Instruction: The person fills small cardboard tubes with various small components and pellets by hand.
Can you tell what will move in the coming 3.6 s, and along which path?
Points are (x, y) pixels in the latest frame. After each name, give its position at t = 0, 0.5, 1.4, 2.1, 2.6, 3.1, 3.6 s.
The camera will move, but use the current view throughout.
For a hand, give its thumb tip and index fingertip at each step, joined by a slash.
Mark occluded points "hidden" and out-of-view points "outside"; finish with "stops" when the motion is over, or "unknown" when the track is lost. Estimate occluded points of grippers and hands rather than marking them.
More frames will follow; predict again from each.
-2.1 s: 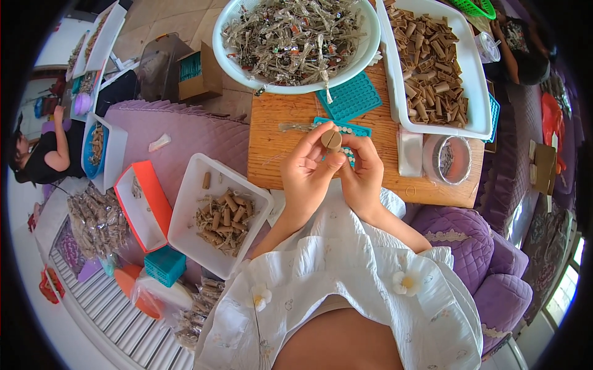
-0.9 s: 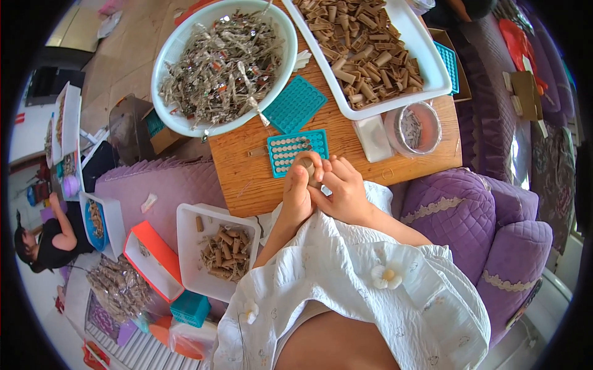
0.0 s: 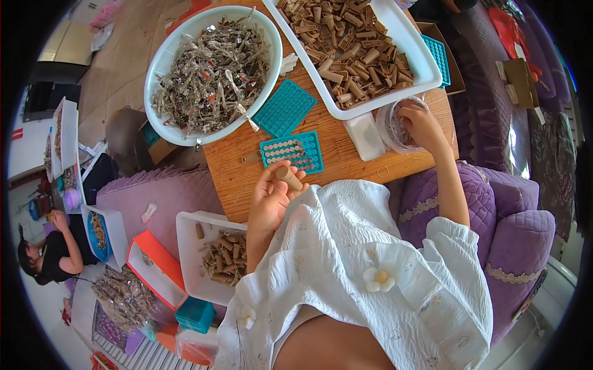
brown cork-shaped tube: (289, 179) (297, 183) (304, 183) (296, 178) (303, 181) (296, 202) hidden
left hand: (286, 182)/(285, 163) (285, 183)/(292, 162) (288, 175)/(303, 167) (279, 169)/(296, 163) (295, 181)/(292, 163) (311, 215)/(279, 207) (206, 227)/(205, 235)
right hand: (406, 121)/(400, 114) (360, 143)/(361, 141) (304, 164)/(305, 166) (298, 161)/(298, 160) (303, 171)/(299, 167) (303, 215)/(294, 191) (343, 58)/(335, 51)

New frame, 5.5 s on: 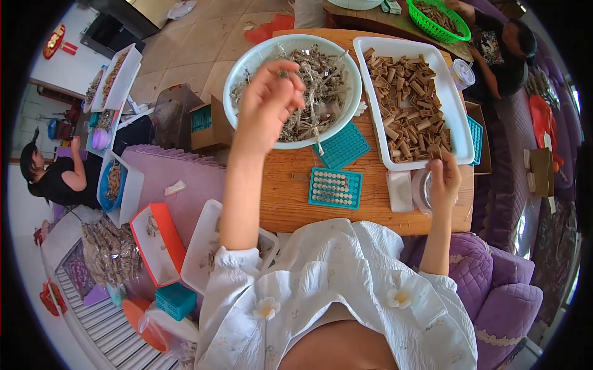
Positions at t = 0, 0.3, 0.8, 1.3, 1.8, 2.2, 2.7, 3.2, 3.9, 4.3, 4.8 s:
brown half-tube shell: (435, 154) (381, 149) (369, 199) (366, 205) (357, 212) (356, 213) (344, 215) (341, 216) (337, 220) (336, 219) (352, 217)
bundled wire light component: (282, 74) (340, 168) (351, 212) (357, 217) (349, 215) (351, 216) (344, 216) (339, 216) (336, 219) (335, 218) (330, 213)
left hand: (287, 82)/(296, 69) (339, 171)/(345, 164) (350, 214)/(351, 206) (355, 220)/(353, 212) (347, 216)/(343, 213) (349, 218)/(344, 217) (342, 219)/(353, 211) (339, 218)/(343, 207) (336, 221)/(338, 210) (331, 218)/(337, 209) (352, 222)/(349, 207)
right hand: (437, 158)/(434, 154) (381, 159)/(371, 153) (367, 205)/(362, 205) (366, 210)/(362, 211) (358, 218)/(356, 219) (357, 219)/(353, 220) (349, 221)/(341, 211) (345, 224)/(344, 214) (355, 223)/(354, 214) (348, 225)/(347, 211) (352, 223)/(352, 214)

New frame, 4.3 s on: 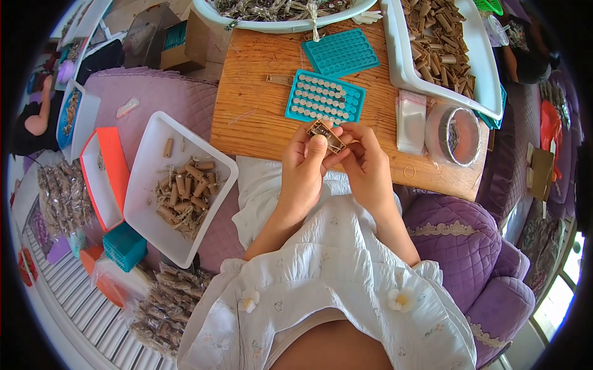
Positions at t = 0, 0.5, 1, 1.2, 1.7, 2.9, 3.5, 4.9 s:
brown half-tube shell: (326, 137) (348, 141) (310, 129) (307, 129) (313, 132) (322, 137) (315, 141) (329, 139)
bundled wire light component: (324, 135) (315, 130) (308, 126) (306, 125) (312, 129) hidden hidden hidden
left hand: (319, 133)/(328, 123) (349, 146)/(346, 124) (310, 124)/(309, 112) (306, 124)/(305, 111) (314, 130)/(313, 115) (323, 133)/(326, 120) (316, 132)/(322, 125) (330, 145)/(334, 133)
right hand: (341, 153)/(343, 130) (347, 150)/(348, 138) (350, 114)/(352, 101) (351, 113)/(352, 102) (337, 121)/(340, 108) (335, 129)/(339, 114) (348, 102)/(353, 89) (340, 145)/(339, 131)

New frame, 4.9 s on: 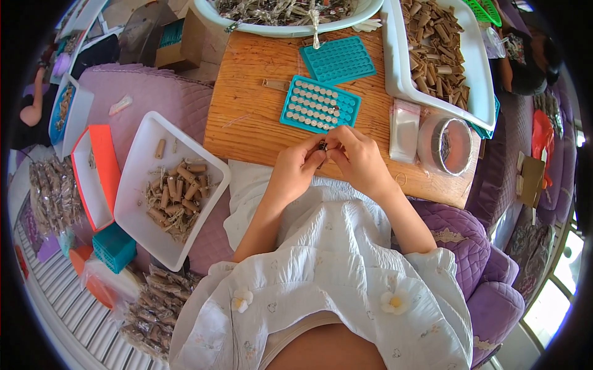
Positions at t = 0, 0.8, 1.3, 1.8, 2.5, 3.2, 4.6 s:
brown half-tube shell: (322, 146) (340, 170) (338, 168) (328, 153) (319, 149) (329, 150) (323, 162)
brown half-tube cover: hidden hidden hidden (446, 101) (346, 150) (338, 151) (329, 163)
left hand: (323, 152)/(328, 140) (345, 172)/(352, 164) (344, 171)/(350, 159) (327, 147)/(330, 133) (313, 153)/(309, 124) (334, 163)/(332, 138) (306, 151)/(335, 166)
right hand: (333, 153)/(333, 139) (384, 137)/(380, 115) (437, 68)/(437, 59) (451, 113)/(454, 108) (343, 165)/(341, 146) (332, 166)/(339, 148) (443, 146)/(446, 142)

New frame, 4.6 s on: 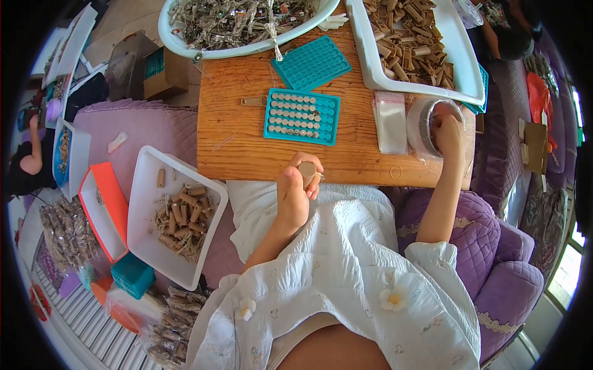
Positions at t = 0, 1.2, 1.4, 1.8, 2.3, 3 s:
brown half-tube shell: (305, 172) (315, 167) (326, 166) (321, 170) (320, 170) (318, 166)
brown half-tube cover: (310, 172) (320, 166) (331, 166) (325, 170) (324, 170) (321, 165)
small clear plastic tab: hidden (440, 122) (427, 132) (331, 148) (326, 153) hidden
left hand: (284, 165)/(320, 173) (302, 159)/(330, 151) (325, 167)/(335, 150) (304, 162)/(325, 148) (307, 157)/(328, 151) (308, 153)/(324, 151)
right hand: (435, 129)/(438, 125) (447, 116)/(443, 109) (431, 126)/(429, 115) (353, 154)/(354, 149) (342, 156)/(342, 147) (329, 150)/(331, 147)

